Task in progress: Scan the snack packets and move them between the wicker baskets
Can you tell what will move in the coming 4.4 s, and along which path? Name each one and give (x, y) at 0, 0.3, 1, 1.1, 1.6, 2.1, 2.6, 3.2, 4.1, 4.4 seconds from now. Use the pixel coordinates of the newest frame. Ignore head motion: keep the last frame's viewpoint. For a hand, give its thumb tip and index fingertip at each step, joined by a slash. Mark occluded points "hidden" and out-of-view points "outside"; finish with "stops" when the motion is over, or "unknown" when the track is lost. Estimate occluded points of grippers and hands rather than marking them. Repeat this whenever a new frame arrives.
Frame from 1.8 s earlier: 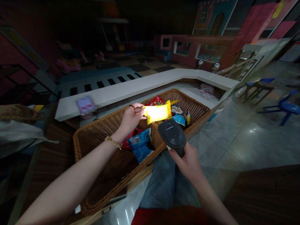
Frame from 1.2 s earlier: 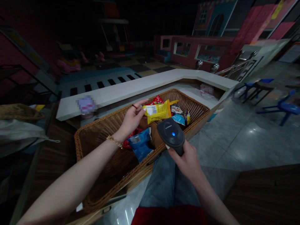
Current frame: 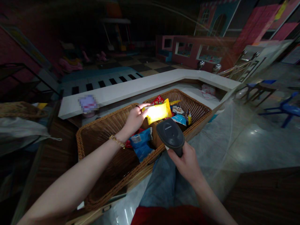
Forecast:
black handheld barcode scanner: (171, 136) (171, 136) (184, 133) (182, 135) (181, 136) (182, 136) (179, 135) (177, 133) (179, 134) (183, 132)
yellow snack packet: (159, 112) (158, 112) (135, 148) stops
red snack packet: hidden hidden (166, 114) (166, 114) (168, 114) (165, 106) (160, 108) (159, 108) (154, 105) (139, 135)
left hand: (150, 110)/(153, 107) (151, 109)/(153, 107) (141, 106)/(142, 105) (147, 107)/(148, 105) (164, 114)/(161, 114) (155, 107)/(153, 105) (150, 111)/(149, 107) (149, 112)/(149, 108) (143, 105)/(143, 101) (132, 95)/(134, 99)
right hand: (170, 147)/(168, 144) (170, 148)/(168, 144) (181, 145)/(181, 146) (180, 146)/(180, 147) (180, 148)/(179, 146) (180, 148)/(179, 145) (177, 146)/(177, 145) (175, 144)/(175, 144) (177, 145)/(176, 145) (179, 144)/(180, 145)

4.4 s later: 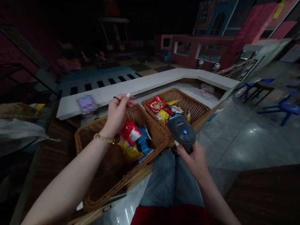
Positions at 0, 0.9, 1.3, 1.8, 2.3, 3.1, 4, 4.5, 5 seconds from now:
black handheld barcode scanner: (182, 132) (181, 133) (182, 133) (183, 134) (177, 136) (170, 139) (177, 137) (193, 132) (188, 133)
red snack packet: (156, 104) (161, 104) (164, 112) (165, 106) (156, 116) (155, 117) (141, 130) stops
light blue snack packet: (179, 117) (179, 117) (179, 117) (179, 117) (179, 117) (179, 117) (179, 117) (180, 116) (170, 113)
left hand: (130, 95)/(133, 99) (160, 107)/(161, 100) (166, 110)/(167, 102) (161, 112)/(165, 101) (156, 123)/(156, 106) (157, 126)/(158, 106) (157, 115)/(155, 110) (176, 119)/(173, 118) (161, 110)/(161, 111)
right hand: (178, 144)/(179, 144) (179, 144)/(178, 142) (179, 144)/(179, 142) (180, 145)/(180, 143) (176, 148)/(174, 144) (170, 151)/(169, 149) (178, 147)/(176, 146) (189, 142)/(189, 142) (185, 145)/(185, 144)

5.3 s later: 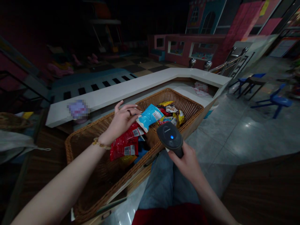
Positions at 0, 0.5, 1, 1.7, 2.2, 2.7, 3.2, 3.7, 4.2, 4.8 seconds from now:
black handheld barcode scanner: (171, 137) (167, 139) (167, 139) (173, 137) (175, 136) (175, 137) (168, 139) (166, 138) (171, 137) (179, 134)
light blue snack packet: (150, 117) (145, 118) (144, 117) (139, 146) stops
yellow snack packet: (158, 116) (158, 116) (158, 116) (158, 116) (160, 115) (156, 105) (144, 109) (144, 110) (135, 109) (138, 156)
left hand: (139, 115)/(143, 115) (133, 113)/(137, 113) (132, 113)/(135, 113) (149, 110)/(151, 105) (158, 115)/(158, 111) (154, 105)/(150, 100) (142, 113)/(136, 107) (141, 113)/(137, 107) (132, 103)/(131, 98) (147, 108)/(148, 104)
right hand: (171, 150)/(170, 147) (168, 152)/(167, 150) (168, 152)/(167, 150) (173, 149)/(172, 147) (175, 148)/(173, 146) (174, 149)/(173, 146) (168, 151)/(168, 150) (166, 150)/(165, 148) (171, 149)/(170, 147) (177, 145)/(177, 145)

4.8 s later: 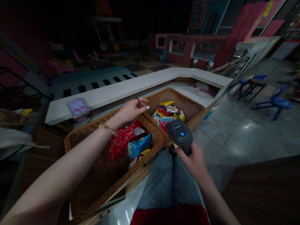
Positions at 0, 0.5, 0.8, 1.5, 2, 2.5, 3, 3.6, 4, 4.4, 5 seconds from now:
black handheld barcode scanner: (180, 134) (179, 134) (180, 134) (174, 137) (172, 138) (167, 140) (169, 139) (174, 137) (181, 134) (183, 134) (171, 136)
yellow snack packet: (167, 104) (169, 103) (164, 98) (145, 119) (148, 117) (146, 115) (139, 113) (132, 118) (126, 123) stops
yellow snack packet: (181, 116) (181, 116) (181, 116) (181, 116) (181, 116) (181, 116) (181, 116) (181, 116) (182, 116) (182, 112) (151, 114)
left hand: (148, 108)/(149, 103) (166, 107)/(167, 102) (160, 97)/(160, 97) (134, 124)/(143, 121) (150, 129)/(146, 113) (141, 128)/(148, 115) (136, 123)/(139, 111) (147, 120)/(149, 110) (181, 112)/(175, 112) (174, 105)/(174, 106) (141, 109)/(140, 110)
right hand: (178, 146)/(178, 146) (178, 144)/(177, 144) (179, 145)/(178, 144) (174, 150)/(173, 148) (171, 150)/(170, 148) (167, 152)/(167, 150) (170, 151)/(169, 149) (174, 149)/(174, 147) (180, 145)/(179, 142) (181, 145)/(181, 144) (171, 149)/(170, 146)

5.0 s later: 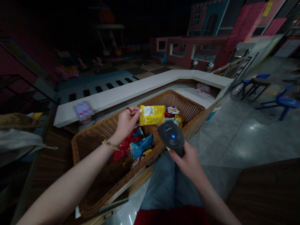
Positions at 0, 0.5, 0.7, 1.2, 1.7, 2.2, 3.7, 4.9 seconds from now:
black handheld barcode scanner: (172, 136) (168, 135) (168, 135) (183, 131) (189, 131) (189, 132) (170, 138) (181, 133)
yellow snack packet: (152, 115) (152, 115) (152, 115) (133, 125) (127, 151) stops
red snack packet: (167, 126) (167, 126) (167, 126) (167, 126) (167, 126) (167, 119) hidden (140, 137)
left hand: (143, 111)/(142, 112) (142, 112)/(143, 112) (141, 113)/(143, 113) (120, 99)/(123, 103) (156, 117)/(155, 118) (163, 115)/(161, 117) unknown
right hand: (172, 148)/(171, 146) (168, 147)/(167, 145) (168, 147)/(167, 145) (179, 143)/(181, 144) (186, 142)/(186, 143) (185, 144)/(185, 144) (170, 149)/(169, 147) (180, 144)/(180, 144)

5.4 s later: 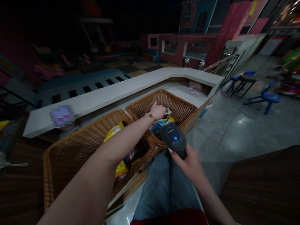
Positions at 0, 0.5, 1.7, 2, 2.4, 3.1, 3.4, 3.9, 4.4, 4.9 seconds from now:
black handheld barcode scanner: (174, 138) (172, 140) (159, 141) (159, 142) (160, 141) (171, 135) (176, 133) (175, 133) (174, 135) (169, 139)
light blue snack packet: (167, 112) (150, 104) (133, 119) (133, 120) (132, 121) (78, 156) stops
light blue snack packet: (157, 126) (157, 126) (157, 126) (157, 126) (157, 126) (157, 126) (157, 126) (157, 126) (151, 120) (141, 127)
left hand: (163, 115)/(164, 114) (143, 105)/(146, 104) (130, 119)/(135, 119) (130, 119)/(135, 118) (130, 119)/(135, 119) (103, 109)/(104, 111) (123, 113)/(126, 109) (147, 121)/(150, 118) (140, 114)/(143, 113) (137, 140)/(136, 132)
right hand: (174, 150)/(173, 149) (171, 153)/(171, 152) (159, 155)/(159, 154) (160, 155)/(159, 153) (160, 155)/(160, 155) (168, 149)/(170, 149) (172, 145)/(174, 145) (172, 144)/(173, 144) (171, 148)/(173, 148) (168, 153)/(168, 151)

